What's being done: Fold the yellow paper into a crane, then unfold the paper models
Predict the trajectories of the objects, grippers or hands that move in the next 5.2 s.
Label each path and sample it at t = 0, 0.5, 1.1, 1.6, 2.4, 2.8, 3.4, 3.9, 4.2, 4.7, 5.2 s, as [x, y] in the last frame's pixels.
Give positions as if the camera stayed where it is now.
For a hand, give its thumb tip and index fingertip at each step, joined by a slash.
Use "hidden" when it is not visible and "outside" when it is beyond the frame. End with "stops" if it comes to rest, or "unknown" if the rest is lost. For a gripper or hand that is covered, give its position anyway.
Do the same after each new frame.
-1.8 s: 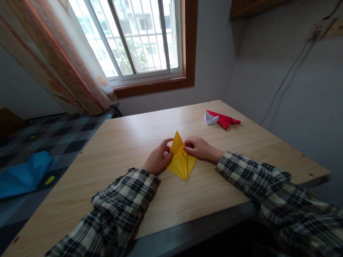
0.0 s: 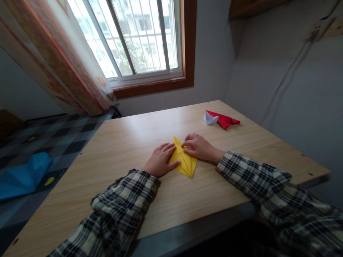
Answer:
yellow origami paper: [183, 158] [185, 162] [187, 164] [185, 159] [176, 150] [176, 150] [177, 149] [177, 149] [178, 148] [178, 146] [178, 143]
left hand: [180, 162]/[178, 148] [181, 168]/[183, 152] [181, 170]/[187, 156] [179, 165]/[184, 155] [173, 155]/[173, 147] [178, 159]/[174, 147] [180, 161]/[174, 147] [180, 161]/[175, 148] [179, 160]/[182, 154] [181, 163]/[179, 157] [176, 158]/[177, 157]
right hand: [184, 151]/[181, 148] [183, 150]/[179, 147] [185, 149]/[181, 142] [184, 148]/[181, 140] [183, 160]/[177, 144] [182, 158]/[176, 145] [183, 154]/[179, 143] [184, 151]/[181, 145] [186, 146]/[186, 145] [187, 143]/[188, 146] [187, 143]/[189, 148]

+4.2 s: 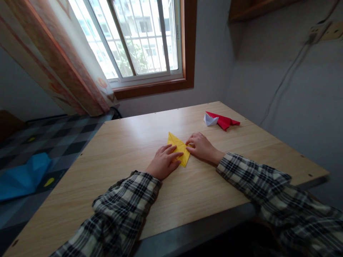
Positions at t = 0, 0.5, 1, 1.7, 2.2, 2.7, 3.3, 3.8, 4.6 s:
yellow origami paper: [178, 149] [178, 147] [178, 144] [177, 142] [175, 142] [179, 140] [183, 143] [182, 147] [181, 153]
left hand: [179, 161]/[182, 155] [181, 164]/[179, 158] [177, 159]/[177, 158] [169, 147]/[169, 151] [164, 141]/[165, 144] [168, 143]/[172, 144] [166, 142]/[161, 138] [174, 150]/[170, 137] [171, 155]/[177, 147]
right hand: [186, 147]/[186, 146] [187, 144]/[188, 147] [187, 144]/[189, 149] [186, 143]/[190, 150] [182, 143]/[180, 143] [185, 138]/[183, 135] [186, 137]/[185, 137] [184, 141]/[182, 141] [186, 147]/[182, 139]

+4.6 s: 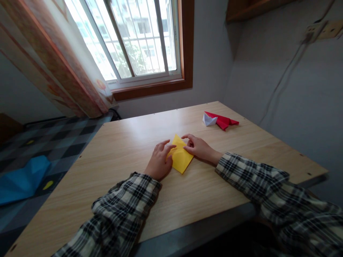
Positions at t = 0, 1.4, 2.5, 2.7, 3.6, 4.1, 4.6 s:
left hand: [170, 156]/[176, 148] [183, 169]/[177, 150] [183, 166]/[180, 151] [182, 166]/[179, 151] [182, 167]/[179, 146] [180, 165]/[179, 153] [182, 164]/[179, 153]
right hand: [185, 147]/[181, 139] [191, 147]/[185, 145] [187, 148]/[183, 149] [186, 148]/[182, 147] [186, 152]/[185, 152] stops

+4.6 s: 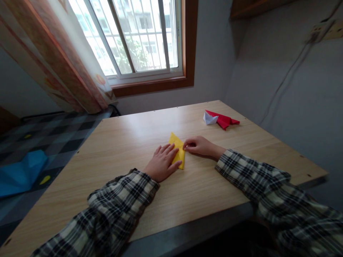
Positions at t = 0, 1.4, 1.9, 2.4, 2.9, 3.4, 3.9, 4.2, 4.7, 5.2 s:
left hand: [181, 162]/[178, 151] [183, 167]/[178, 150] [183, 167]/[179, 150] [183, 167]/[179, 150] [183, 165]/[177, 149] [177, 157]/[175, 147] [166, 156]/[173, 147] [174, 157]/[176, 149] [177, 157]/[177, 153] [178, 156]/[175, 155]
right hand: [185, 149]/[183, 150] [182, 152]/[186, 148] [183, 147]/[186, 146] [184, 144]/[187, 144] [184, 151]/[181, 150] [183, 152]/[180, 152] [184, 150]/[181, 150] [187, 145]/[183, 146] [184, 148]/[181, 148] [180, 159]/[178, 153]

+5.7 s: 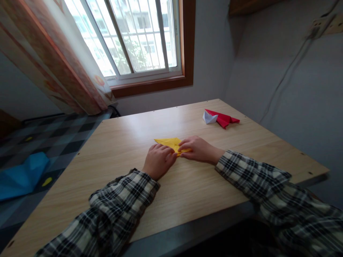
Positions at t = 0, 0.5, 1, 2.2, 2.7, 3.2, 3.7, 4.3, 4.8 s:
left hand: [176, 153]/[175, 156] [175, 154]/[173, 156] [173, 153]/[176, 146] [179, 156]/[181, 156] [176, 155]/[179, 152] stops
right hand: [181, 155]/[178, 153] [183, 149]/[181, 152] [181, 152]/[181, 154] [184, 149]/[177, 139] [183, 149]/[180, 149] stops

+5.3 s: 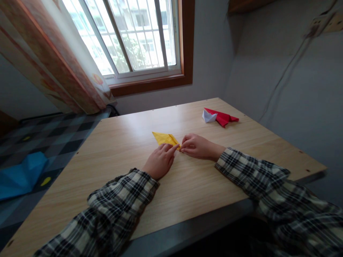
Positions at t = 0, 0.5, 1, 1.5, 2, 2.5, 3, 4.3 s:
yellow origami paper: [168, 141] [168, 141] [179, 145] [179, 145] [179, 145] [179, 145] [182, 149] [182, 149]
left hand: [175, 155]/[180, 146] [176, 154]/[179, 150] [179, 160]/[186, 157] [179, 160]/[186, 158] [180, 160]/[186, 158] [180, 160]/[186, 158] [182, 163]/[188, 161] [179, 162]/[187, 158]
right hand: [181, 150]/[182, 154] [182, 150]/[184, 155] [183, 146]/[178, 140] [183, 149]/[181, 142] [184, 147]/[182, 144] [184, 145]/[181, 146] [185, 146]/[182, 139] [186, 145]/[180, 146]

